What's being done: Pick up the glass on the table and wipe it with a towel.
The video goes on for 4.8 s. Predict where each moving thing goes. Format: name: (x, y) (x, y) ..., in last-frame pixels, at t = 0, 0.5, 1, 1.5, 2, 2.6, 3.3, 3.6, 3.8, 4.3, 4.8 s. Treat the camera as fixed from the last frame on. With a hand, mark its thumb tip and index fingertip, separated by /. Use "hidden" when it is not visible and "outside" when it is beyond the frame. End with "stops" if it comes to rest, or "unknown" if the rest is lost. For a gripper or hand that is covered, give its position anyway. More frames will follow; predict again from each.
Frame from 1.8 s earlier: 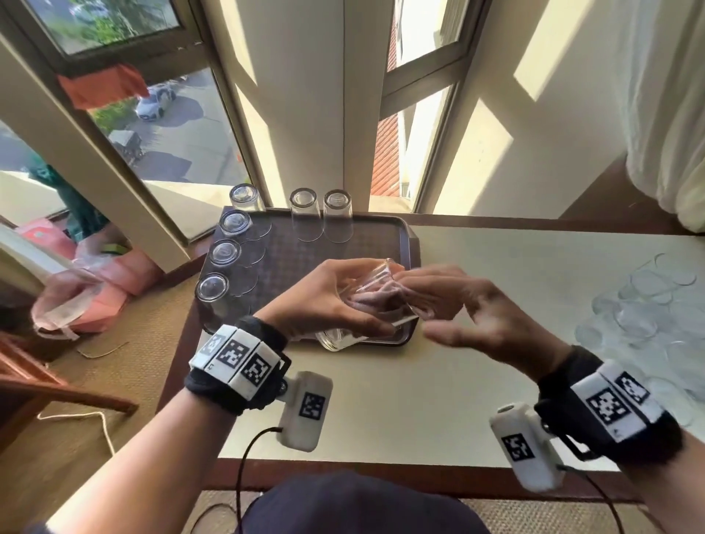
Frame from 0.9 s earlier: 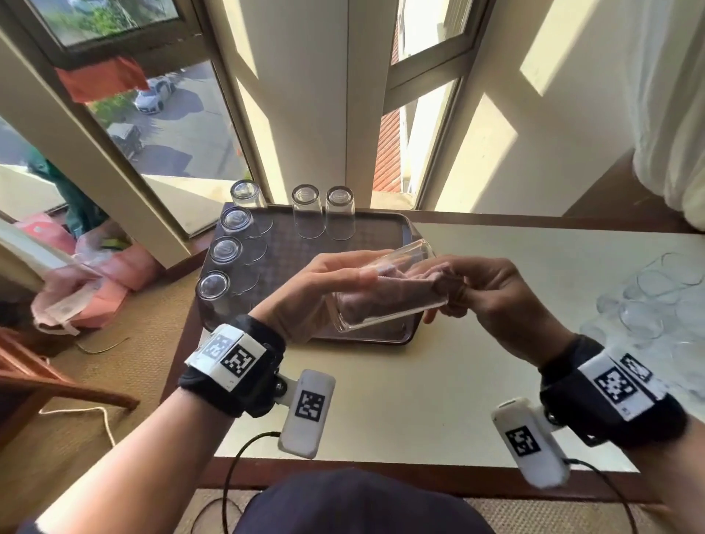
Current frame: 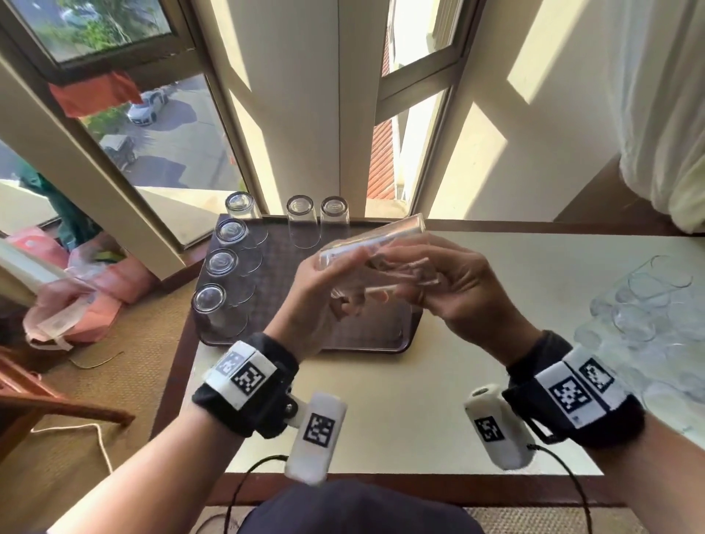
clear drinking glass: (374, 259) (367, 256) (365, 262) (361, 260) (349, 255) (351, 275) (355, 252) (363, 251) (351, 258) (361, 259) (353, 280)
pink towel: (394, 272) (386, 265) (376, 271) (372, 269) (357, 261) (355, 281) (358, 256) (366, 258) (361, 263) (366, 264) (359, 282)
left hand: (370, 256)/(380, 252) (366, 269)/(367, 238) (370, 275)/(362, 239) (361, 271)/(359, 241) (352, 273)/(337, 230) (359, 305)/(343, 243) (349, 267)/(353, 222) (361, 294)/(345, 214) (347, 258)/(347, 233) (368, 292)/(349, 226) (361, 308)/(342, 250)
right hand: (393, 280)/(388, 242) (388, 274)/(377, 245) (379, 286)/(370, 253) (380, 279)/(368, 254) (362, 275)/(352, 247) (378, 282)/(358, 273) (378, 282)/(367, 241) (390, 260)/(373, 247) (370, 280)/(358, 253) (381, 269)/(368, 252) (375, 283)/(357, 278)

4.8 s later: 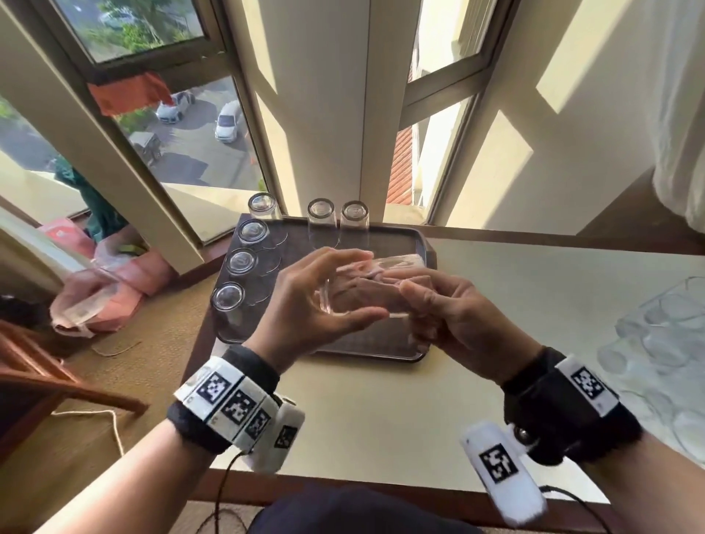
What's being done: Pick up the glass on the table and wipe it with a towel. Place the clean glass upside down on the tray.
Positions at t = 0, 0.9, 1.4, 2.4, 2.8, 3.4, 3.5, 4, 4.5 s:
clear drinking glass: (374, 286) (363, 290) hidden hidden hidden (319, 251) stops
clear drinking glass: (621, 414) (621, 414) (621, 414) (621, 414) (621, 414) (621, 414) (609, 403) (536, 341) (416, 266)
pink towel: (381, 290) (384, 294) hidden hidden hidden hidden hidden (607, 337) (446, 269)
left hand: (381, 316)/(364, 255) (363, 317)/(355, 262) unknown
right hand: (397, 291)/(379, 285) (407, 300)/(398, 296) unknown

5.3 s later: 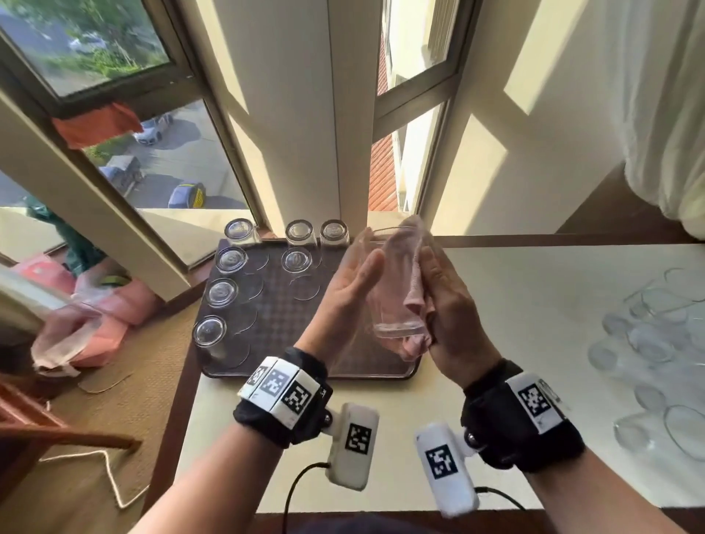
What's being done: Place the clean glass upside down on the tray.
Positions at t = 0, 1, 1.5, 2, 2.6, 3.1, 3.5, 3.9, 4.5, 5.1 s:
clear drinking glass: (394, 283) (398, 289) (398, 292) (397, 302) (398, 294) (392, 294) (382, 292) (383, 300) (400, 305) (377, 355)
pink towel: (408, 288) (411, 302) (412, 298) (411, 302) (410, 301) (403, 302) (394, 287) (406, 339) (431, 359) (414, 348)
left hand: (389, 252)/(378, 233) (413, 249)/(372, 226) (403, 249)/(376, 231) (388, 261)/(377, 241) (384, 251)/(374, 229) (393, 249)/(352, 232) (364, 244)/(377, 248) (376, 262)/(397, 269) (425, 309)/(393, 251) (407, 379)/(420, 312)
right hand: (424, 249)/(406, 227) (421, 251)/(404, 235) (423, 256)/(406, 234) (430, 258)/(391, 246) (432, 251)/(399, 242) (415, 253)/(396, 239) (403, 248)/(395, 223) (408, 271)/(365, 276) (415, 294)/(396, 314) (437, 360)/(388, 348)

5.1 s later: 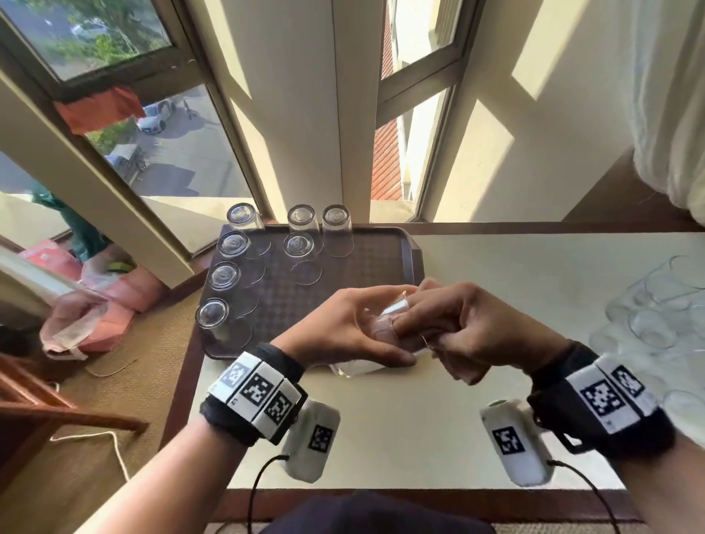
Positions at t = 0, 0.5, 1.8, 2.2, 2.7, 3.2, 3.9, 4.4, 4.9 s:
clear drinking glass: (377, 336) (374, 327) (401, 271) (387, 258) (388, 255) (383, 256) (377, 270) (380, 263) (368, 265)
pink towel: (413, 328) (394, 320) (412, 275) (401, 261) (406, 267) (403, 266) (398, 281) (388, 271) (374, 270)
left hand: (406, 358)/(420, 293) (405, 322)/(412, 285) (396, 309)/(383, 238) (389, 297)/(361, 221) (376, 271)/(380, 239) (379, 262)/(371, 235) (369, 273)/(377, 262) (382, 282)/(370, 246) (378, 295)/(352, 232)
right hand: (436, 340)/(387, 328) (421, 339)/(388, 309) (433, 265)/(406, 263) (420, 250)/(396, 245) (424, 260)/(404, 240) (414, 270)/(394, 245) (406, 281)/(389, 268) (420, 265)/(389, 256) (400, 263)/(373, 257)

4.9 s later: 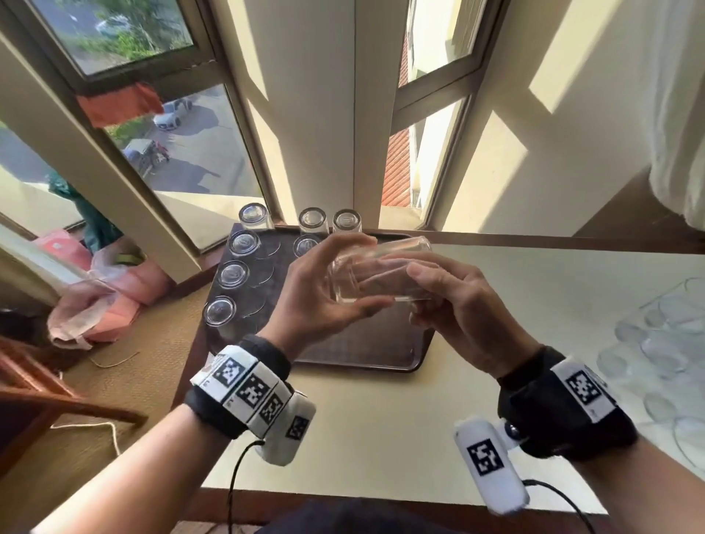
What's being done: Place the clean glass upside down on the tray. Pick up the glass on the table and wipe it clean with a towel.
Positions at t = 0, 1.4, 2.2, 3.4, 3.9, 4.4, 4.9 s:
clear drinking glass: (380, 272) hidden hidden (342, 259) stops
clear drinking glass: (668, 444) (668, 444) (668, 444) (668, 444) (668, 444) (576, 379) (470, 304)
pink towel: (386, 277) hidden hidden hidden hidden hidden (508, 286)

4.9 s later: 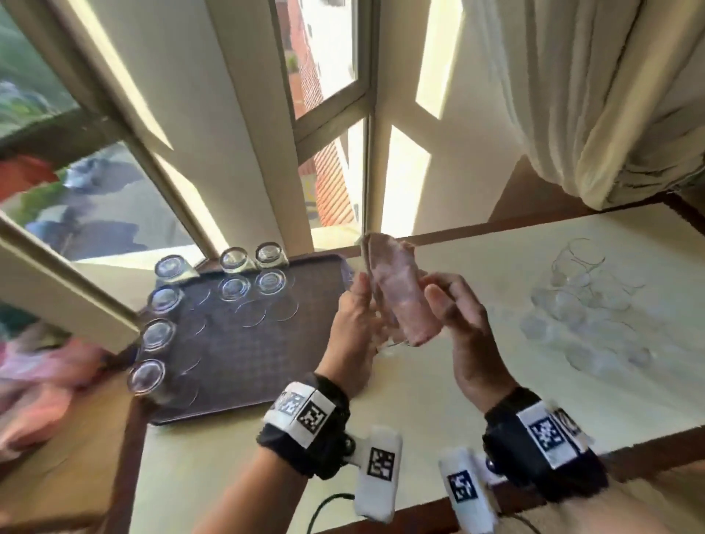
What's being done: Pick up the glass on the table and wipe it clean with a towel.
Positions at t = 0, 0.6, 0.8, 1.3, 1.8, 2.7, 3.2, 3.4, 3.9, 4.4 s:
clear drinking glass: (381, 308) (293, 311) (301, 303) (313, 303) (309, 297) (314, 292) (322, 305) (331, 304) (324, 290) (329, 298)
pink towel: (399, 286) (308, 311) (313, 315) (320, 305) (323, 285) (327, 288) (334, 298) (339, 311) (337, 305) (344, 301)
left hand: (370, 266)/(390, 280) (291, 272)/(302, 283) (278, 265)/(308, 272) (291, 268)/(298, 267) (296, 253)/(291, 260) (306, 250)/(299, 255) (330, 266)/(302, 264) (309, 260)/(330, 269) (306, 265)/(309, 253) (324, 278)/(326, 277)
right hand: (429, 294)/(417, 282) (306, 283)/(282, 272) (324, 271)/(288, 274) (326, 261)/(306, 261) (319, 252)/(311, 246) (327, 247)/(314, 245) (327, 261)/(312, 256) (353, 265)/(320, 273) (345, 259)/(322, 260) (350, 263)/(326, 261)

